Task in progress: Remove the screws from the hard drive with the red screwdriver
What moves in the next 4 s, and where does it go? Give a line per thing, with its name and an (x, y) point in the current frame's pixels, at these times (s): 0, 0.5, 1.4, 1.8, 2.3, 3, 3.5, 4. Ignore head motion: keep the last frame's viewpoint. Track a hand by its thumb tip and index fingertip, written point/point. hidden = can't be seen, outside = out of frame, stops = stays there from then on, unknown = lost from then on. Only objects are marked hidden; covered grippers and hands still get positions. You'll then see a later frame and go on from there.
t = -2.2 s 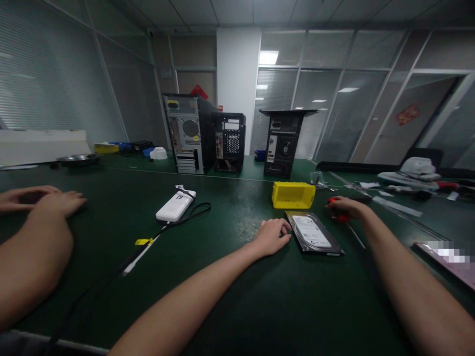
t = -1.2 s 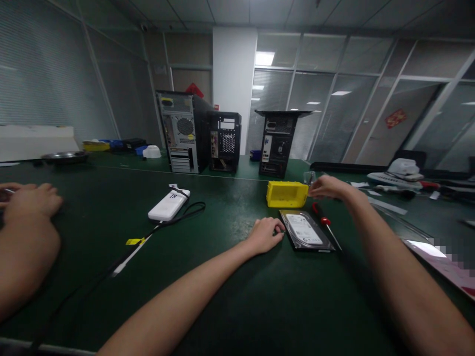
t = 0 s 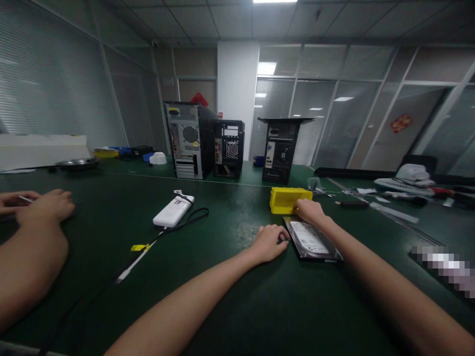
right hand: (298, 210)/(296, 210) (295, 212)/(293, 211) (285, 217)/(286, 218) (288, 218)/(287, 220) (288, 217)/(288, 220) (281, 215)/(278, 214) stops

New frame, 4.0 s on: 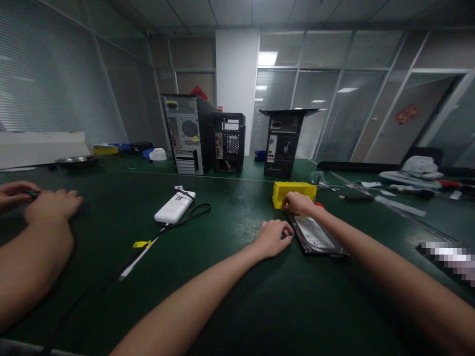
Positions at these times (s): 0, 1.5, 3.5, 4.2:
red and black screwdriver: (320, 206) hidden (301, 176) (299, 180)
left hand: (291, 238)/(293, 235) (291, 237)/(293, 235) (284, 215)/(289, 213) (280, 217)/(289, 211)
right hand: (284, 209)/(283, 208) (291, 211)/(290, 212) (304, 165)/(312, 149) (298, 171)/(305, 153)

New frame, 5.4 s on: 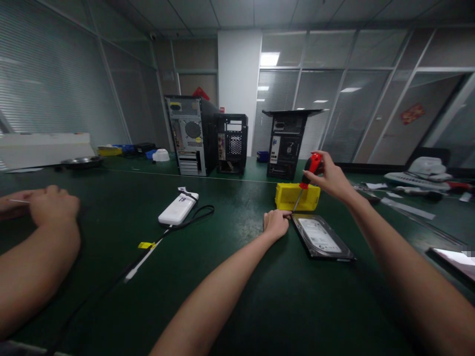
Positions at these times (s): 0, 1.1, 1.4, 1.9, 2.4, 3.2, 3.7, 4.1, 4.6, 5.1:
right hand: (304, 173)/(311, 155) (299, 165)/(308, 155) (307, 155)/(304, 153) (309, 154)/(306, 153) (309, 155)/(307, 153) (308, 153)/(304, 154) (308, 152)/(303, 153) (303, 156)/(306, 154) stops

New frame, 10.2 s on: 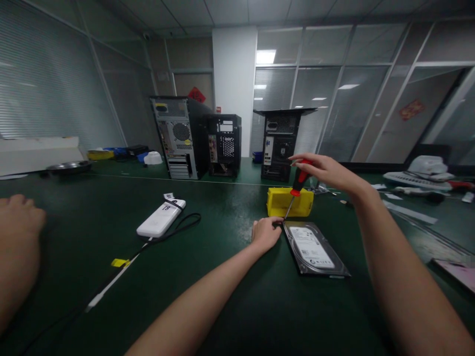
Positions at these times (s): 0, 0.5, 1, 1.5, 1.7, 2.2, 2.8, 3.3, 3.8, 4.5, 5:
red and black screwdriver: (295, 191) (293, 193) (288, 192) (287, 192) (286, 192) (348, 189) (327, 232) (327, 232) (327, 232) (334, 221) (339, 213)
right hand: (297, 166)/(289, 161) (295, 167)/(292, 169) (291, 172)/(292, 165) (286, 175)/(289, 165) (286, 173)/(289, 161) (338, 164)/(347, 164) (314, 217)/(320, 216) (321, 198)/(330, 216) (308, 198)/(313, 212) (301, 210)/(303, 212) (324, 198)/(327, 190)

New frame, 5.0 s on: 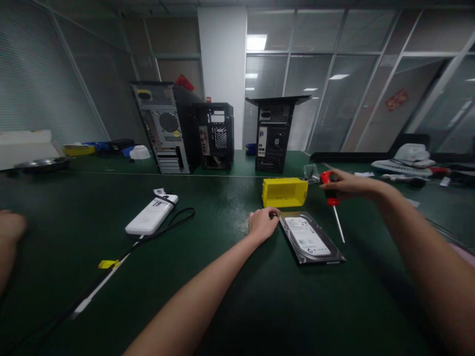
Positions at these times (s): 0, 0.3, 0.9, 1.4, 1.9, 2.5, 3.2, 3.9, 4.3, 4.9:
red and black screwdriver: (332, 201) (296, 175) (293, 179) stops
right hand: (318, 186)/(320, 178) (297, 161)/(303, 139) (292, 166)/(301, 147) (289, 169)/(298, 150) stops

